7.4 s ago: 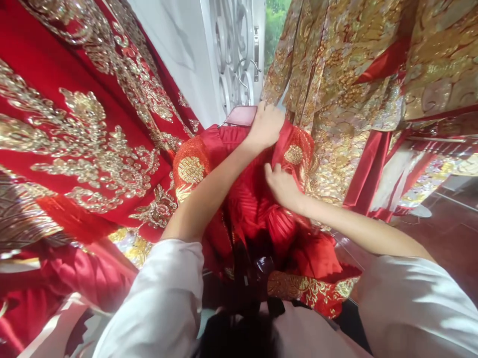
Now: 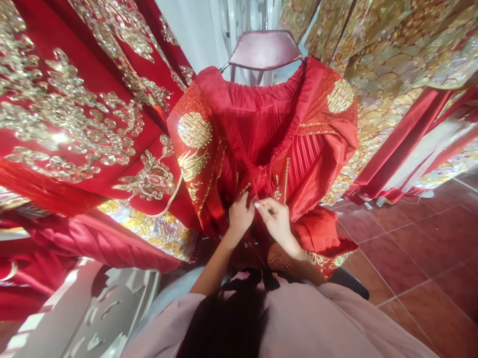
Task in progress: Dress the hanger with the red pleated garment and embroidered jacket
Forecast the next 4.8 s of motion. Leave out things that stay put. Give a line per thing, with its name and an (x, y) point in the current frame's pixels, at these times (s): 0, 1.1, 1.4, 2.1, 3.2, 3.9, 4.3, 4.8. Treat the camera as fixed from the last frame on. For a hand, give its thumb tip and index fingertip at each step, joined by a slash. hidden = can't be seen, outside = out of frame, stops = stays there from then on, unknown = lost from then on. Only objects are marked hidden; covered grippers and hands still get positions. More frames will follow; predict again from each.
red pleated skirt: (263, 154) (262, 155) (263, 151) (264, 149) (258, 157) (260, 168) (261, 167) (262, 165)
left hand: (252, 198)/(251, 196) (258, 187)/(258, 201) (257, 189)/(258, 202) (265, 196)/(268, 205) (204, 148)/(205, 143) (279, 142)/(268, 146) (262, 142)/(261, 146) (237, 132)/(238, 133)
right hand: (258, 204)/(256, 209) (266, 190)/(262, 186) (261, 189)/(262, 179) (276, 186)/(276, 175) (307, 122)/(303, 114) (268, 136)/(259, 130) (267, 138)/(256, 132) (298, 128)/(298, 130)

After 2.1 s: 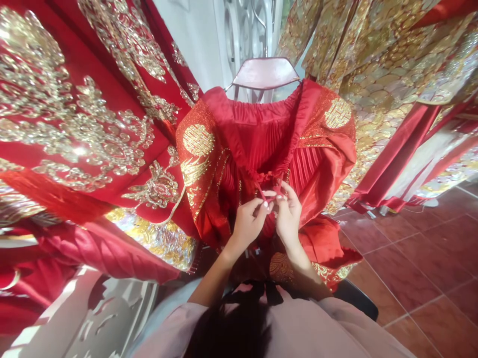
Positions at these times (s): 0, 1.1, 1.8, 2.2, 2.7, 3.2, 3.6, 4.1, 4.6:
red pleated skirt: (265, 159) (259, 167) (261, 178) stops
left hand: (267, 204)/(269, 213) (209, 158)/(210, 154) (279, 152)/(269, 156) (263, 153)/(262, 156) (240, 143)/(241, 145) (253, 136)/(250, 132) (248, 142)/(247, 139) (245, 133)/(244, 136) (219, 94)/(204, 111)
right hand: (277, 195)/(277, 184) (305, 134)/(302, 126) (269, 147)/(260, 141) (268, 149)/(258, 143) (297, 139)/(297, 141) (294, 122)/(296, 132) (283, 138)/(291, 144) (301, 131)/(300, 137) (323, 135)/(347, 110)

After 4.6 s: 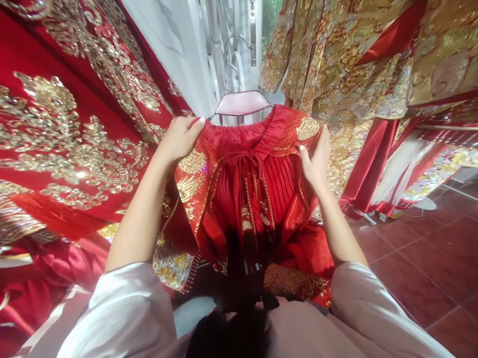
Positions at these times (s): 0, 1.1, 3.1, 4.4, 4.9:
red pleated skirt: (248, 187) (249, 187) (241, 169) stops
red jacket with gold embroidery: (300, 268) (300, 268) (261, 233) (197, 223) (185, 281)
right hand: (299, 150)/(318, 128) (286, 119)/(298, 125) (306, 208)/(312, 210) (163, 146)/(175, 157) (215, 289)/(187, 262)

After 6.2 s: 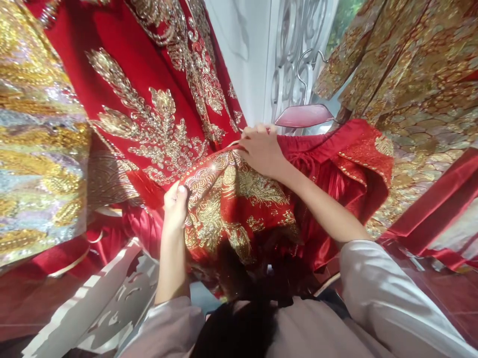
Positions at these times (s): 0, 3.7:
red jacket with gold embroidery: (235, 209) (265, 190)
left hand: (186, 185)/(192, 181) (348, 116)/(340, 112)
right hand: (234, 150)/(237, 152) (363, 97)/(376, 97)

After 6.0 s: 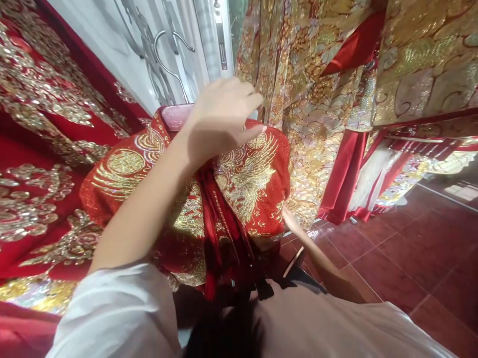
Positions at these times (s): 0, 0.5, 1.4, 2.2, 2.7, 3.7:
red jacket with gold embroidery: (213, 194) (201, 197) (215, 196) (221, 191) (222, 202) (222, 180)
left hand: (257, 131)/(253, 128) (226, 96)/(222, 88) (147, 132)/(151, 153) (209, 219)/(194, 209) unknown
right hand: (281, 204)/(277, 203) (279, 210)/(280, 206) (237, 121)/(235, 123) (247, 205)/(252, 187) (236, 225)/(235, 225) (265, 258)/(268, 256)

